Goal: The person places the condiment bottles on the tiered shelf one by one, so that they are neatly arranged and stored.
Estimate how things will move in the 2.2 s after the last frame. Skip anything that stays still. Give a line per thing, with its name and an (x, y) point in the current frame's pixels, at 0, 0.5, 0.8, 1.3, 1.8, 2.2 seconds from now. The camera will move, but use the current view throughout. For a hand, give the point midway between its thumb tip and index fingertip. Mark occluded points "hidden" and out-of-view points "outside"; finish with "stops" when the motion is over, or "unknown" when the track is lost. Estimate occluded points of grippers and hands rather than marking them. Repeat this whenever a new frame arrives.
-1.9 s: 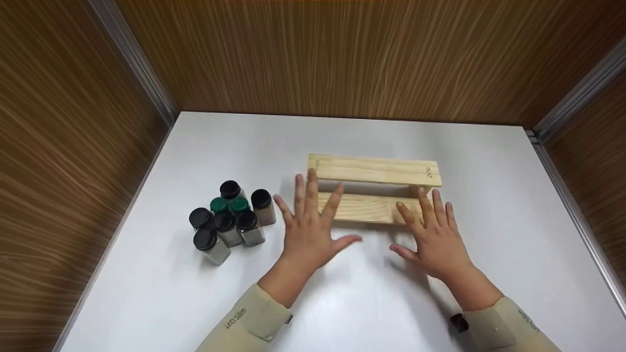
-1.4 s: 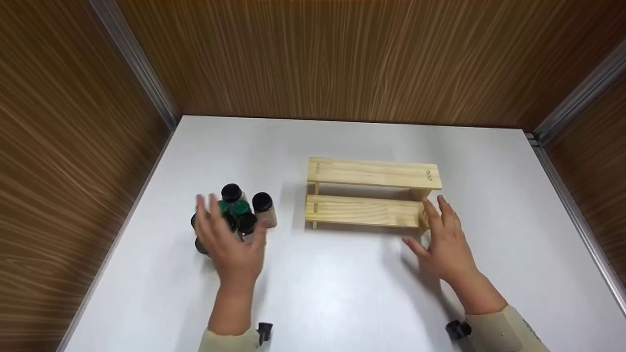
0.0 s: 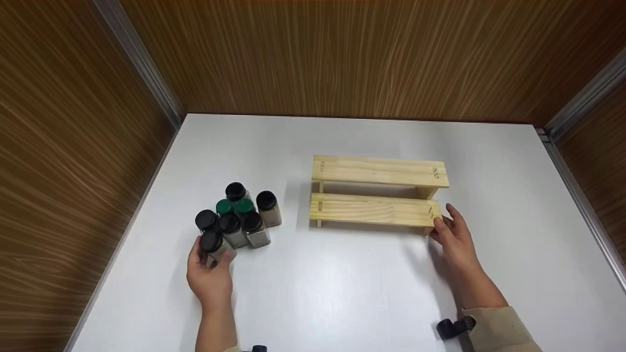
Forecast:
black-capped spice jar, gray-green contents: (217, 247) (222, 252) (223, 252) (218, 252) (227, 220) (257, 189)
left hand: (221, 241) (230, 245) (230, 247) (226, 246) (234, 214) (265, 183)

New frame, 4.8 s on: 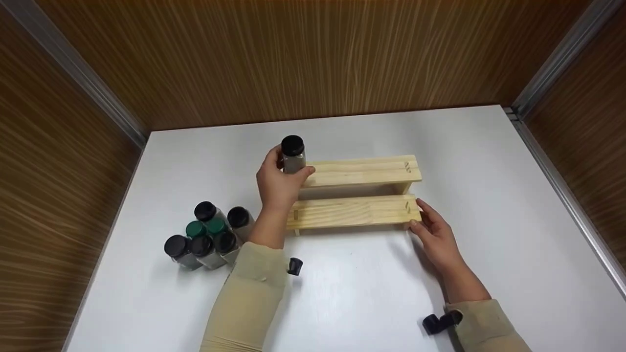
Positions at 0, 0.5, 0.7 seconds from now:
left hand: (305, 153) (299, 150) (286, 146)

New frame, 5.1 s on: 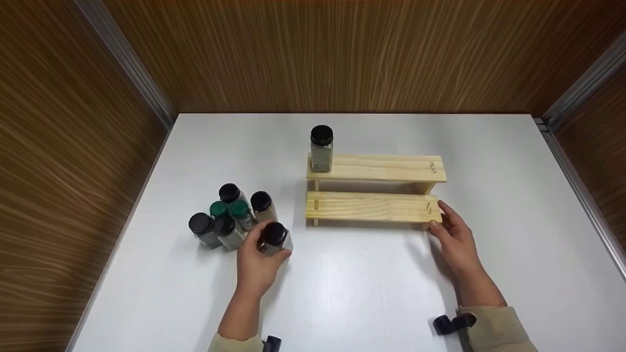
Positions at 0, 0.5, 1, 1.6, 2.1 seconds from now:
black-capped spice jar, brown contents: (277, 240) (291, 222) (317, 194) (344, 164) (360, 146)
left hand: (287, 234) (302, 215) (329, 186) (356, 156) (373, 139)

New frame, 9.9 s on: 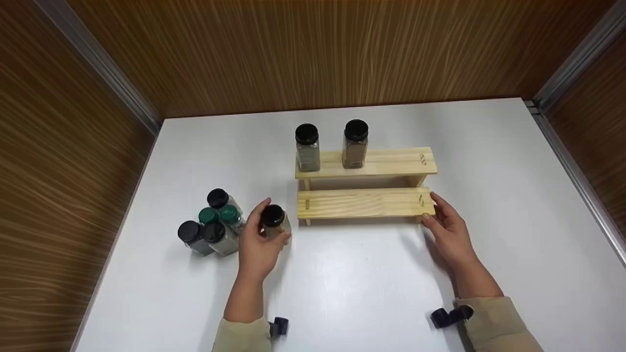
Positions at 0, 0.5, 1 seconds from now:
black-capped spice jar, tan powder: (277, 224) (291, 203) (318, 173)
left hand: (284, 213) (299, 192) (328, 163)

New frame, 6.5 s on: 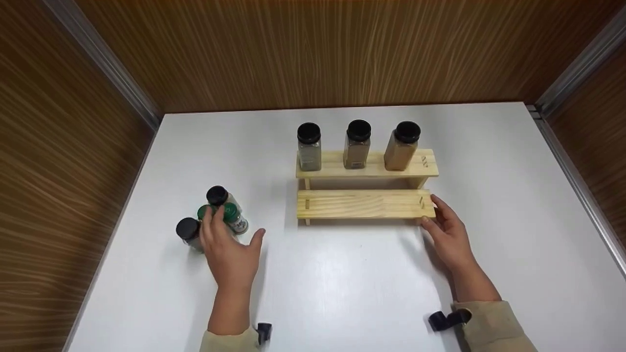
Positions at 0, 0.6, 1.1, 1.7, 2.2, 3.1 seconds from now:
black-capped spice jar, pale contents: hidden (255, 239) (254, 239) (268, 238) (304, 225) (384, 159)
left hand: (249, 216) (267, 226) (264, 230) (276, 231) (313, 217) (397, 151)

